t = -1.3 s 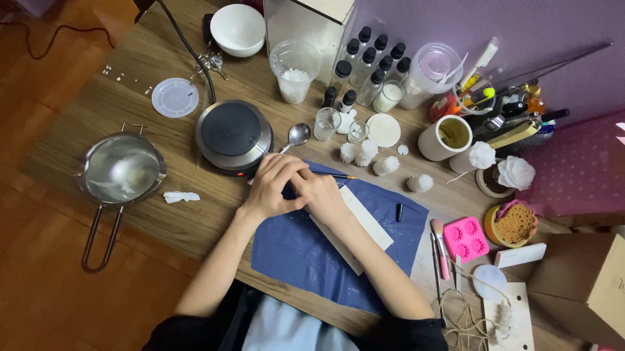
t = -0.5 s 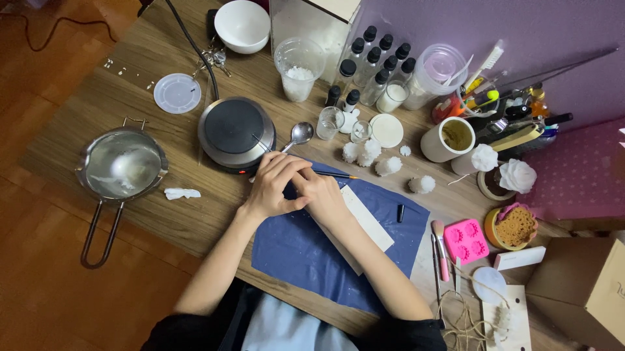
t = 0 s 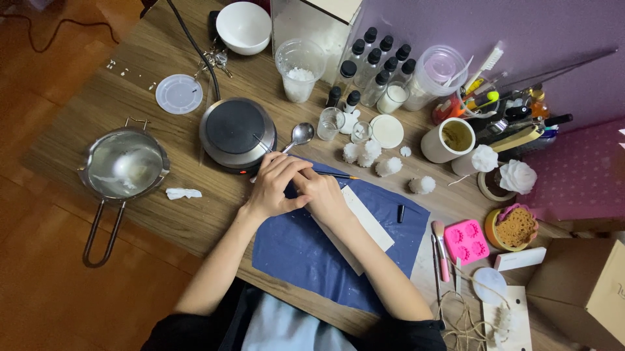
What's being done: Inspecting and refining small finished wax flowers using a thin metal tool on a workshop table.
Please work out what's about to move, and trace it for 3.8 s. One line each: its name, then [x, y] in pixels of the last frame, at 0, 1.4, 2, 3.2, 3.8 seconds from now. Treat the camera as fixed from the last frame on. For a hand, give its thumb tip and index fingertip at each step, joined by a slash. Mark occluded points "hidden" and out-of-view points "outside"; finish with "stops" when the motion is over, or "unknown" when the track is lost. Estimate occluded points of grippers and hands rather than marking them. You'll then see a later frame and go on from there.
thin metal sculpting tool: [266, 147] [527, 167] [511, 170] [443, 200] [440, 202]
white wax flower: [394, 164] [404, 166] [440, 161] [433, 168] [433, 174]
left hand: [314, 201]/[311, 165] [399, 172]/[399, 159] [433, 176]/[445, 155] [431, 184]/[438, 158] [428, 182]/[438, 162]
right hand: [299, 182]/[294, 181] [538, 177]/[550, 172] [521, 180]/[522, 181] [475, 207]/[463, 201] [475, 204]/[460, 202]

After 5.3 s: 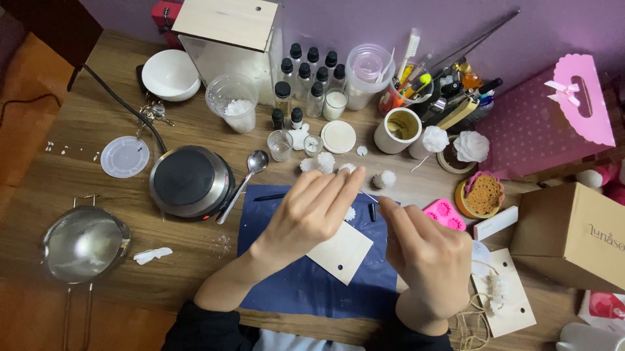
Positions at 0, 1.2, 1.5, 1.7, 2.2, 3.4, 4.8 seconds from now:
white wax flower: hidden [353, 187] [356, 188] [355, 188] [344, 173] [354, 176] [345, 172]
left hand: [350, 179]/[360, 169] [350, 197]/[354, 178] [351, 199]/[355, 178] [351, 200]/[352, 177] [341, 185]/[342, 165] [347, 188]/[350, 174] [338, 181]/[345, 170]
right hand: [385, 211]/[382, 202] [394, 211]/[390, 202] [396, 214]/[388, 208] [397, 212]/[387, 209] [375, 206]/[375, 187] [392, 212]/[379, 202] [385, 200]/[370, 207]

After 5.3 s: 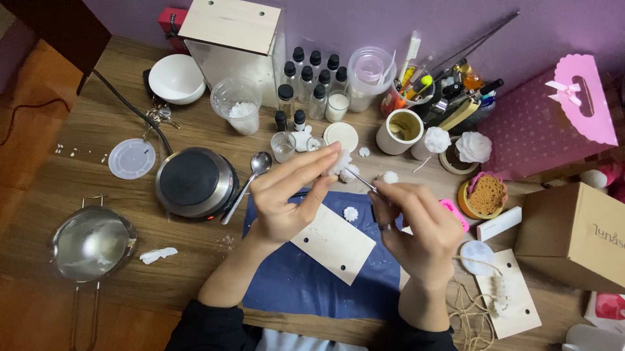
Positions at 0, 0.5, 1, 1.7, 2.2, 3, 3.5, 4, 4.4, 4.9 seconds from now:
thin metal sculpting tool: [364, 182] [370, 192] [364, 182] [378, 198] [364, 204] [366, 211] [359, 216] [360, 223] [360, 226] [358, 228]
white wax flower: [340, 162] [353, 171] [343, 162] [320, 163] [310, 194] [293, 205] [289, 215] [283, 205] [286, 218] [286, 217]
left hand: [336, 171]/[341, 157] [341, 178]/[350, 167] [339, 174]/[346, 157] [310, 156]/[312, 153] [342, 196]/[336, 205] [331, 193]/[342, 192] [333, 212]/[338, 204] [327, 197]/[331, 200] [331, 219]/[336, 218] [327, 223]/[332, 223]
right hand: [379, 187]/[373, 185] [395, 200]/[383, 201] [379, 188]/[367, 190] [394, 205]/[389, 209] [379, 212]/[374, 211] [381, 216]/[375, 211] [367, 220]/[373, 215] [368, 221]/[370, 221] [371, 227]/[374, 224] [368, 231]/[374, 226]

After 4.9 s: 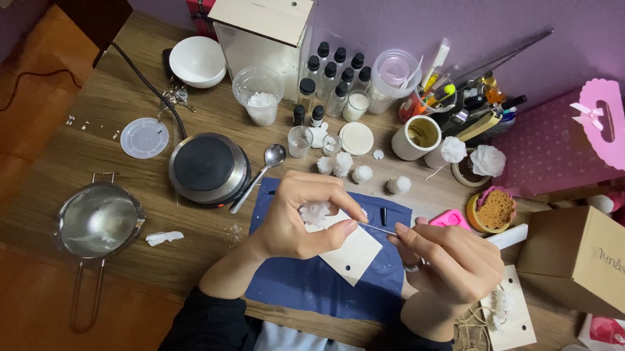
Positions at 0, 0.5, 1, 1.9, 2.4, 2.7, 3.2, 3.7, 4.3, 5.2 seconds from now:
thin metal sculpting tool: [384, 230] [388, 228] [389, 229] [291, 196] [261, 186] [258, 181] stops
white wax flower: [314, 212] [314, 217] [311, 216] [343, 251] hidden hidden hidden hidden hidden hidden
left hand: [355, 222]/[361, 223] [364, 218]/[367, 219] [354, 216]/[362, 221] [385, 251]/[376, 263] [399, 306]/[394, 285] [395, 274]/[386, 275] [400, 270]/[384, 270] [409, 288]/[390, 262] [411, 282]/[383, 265] [381, 255]/[390, 248]
right hand: [394, 234]/[399, 230] [400, 229]/[403, 227] [400, 233]/[406, 229] [414, 212]/[401, 206] [301, 205]/[268, 186] [296, 200]/[267, 186] stops

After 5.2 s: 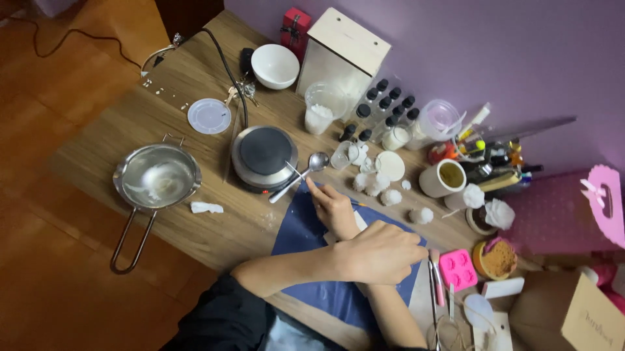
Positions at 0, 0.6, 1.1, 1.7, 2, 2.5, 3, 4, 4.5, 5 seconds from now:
thin metal sculpting tool: [298, 173] [296, 170] [295, 174] [294, 174] [310, 159] [359, 198] [439, 262] [442, 258] [441, 251] [436, 247]
white wax flower: hidden hidden hidden hidden [429, 246] [411, 235] [411, 237] [411, 238] [411, 236] [421, 225]
left hand: [403, 260]/[411, 257] [395, 288]/[407, 280] [418, 269]/[431, 247] [414, 260]/[430, 243] [435, 257]/[461, 238] [426, 258]/[435, 230] [429, 258]/[437, 231] [429, 255]/[440, 231] [428, 233]/[431, 219] [423, 222]/[425, 213]
right hand: [322, 199]/[308, 179] [315, 196]/[305, 180] [317, 198]/[305, 182] [317, 199]/[304, 179] [322, 193]/[318, 169] [498, 267]/[503, 266] [468, 294]/[460, 269] [476, 272]/[461, 264] [478, 282]/[456, 259] [455, 268]/[448, 254]

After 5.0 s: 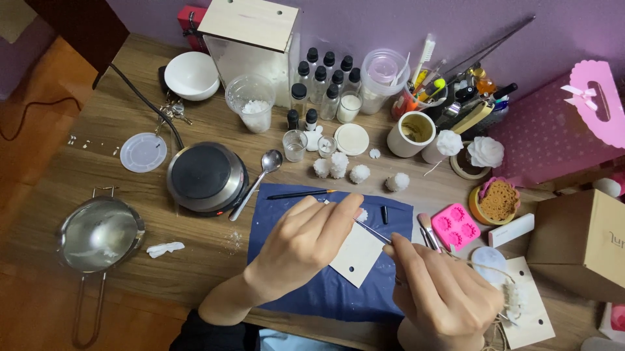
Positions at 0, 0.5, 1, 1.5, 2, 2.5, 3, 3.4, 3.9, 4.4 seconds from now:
thin metal sculpting tool: [379, 235] [376, 223] [381, 223] [377, 223] [363, 211] [353, 200] [340, 199] [339, 202] [351, 198] [359, 189]
white wax flower: [358, 214] [344, 203] [356, 199] [352, 201] [341, 185] [331, 173] [323, 173] [327, 173] [333, 164] [336, 160]
left hand: [360, 208]/[359, 197] [354, 207]/[348, 187] [347, 200]/[353, 185] [340, 202]/[348, 188] [334, 189]/[340, 177] [324, 172]/[331, 162] [313, 173]/[319, 159] [313, 173]/[322, 160] [319, 169]/[334, 153] [331, 166]/[338, 148]
right hand: [402, 257]/[398, 237] [395, 236]/[393, 230] [408, 234]/[398, 228] [400, 234]/[394, 225] [381, 226]/[374, 216] [371, 217]/[366, 205] [372, 224]/[353, 206] [350, 228]/[344, 213] [358, 213]/[347, 206] [384, 213]/[377, 202]

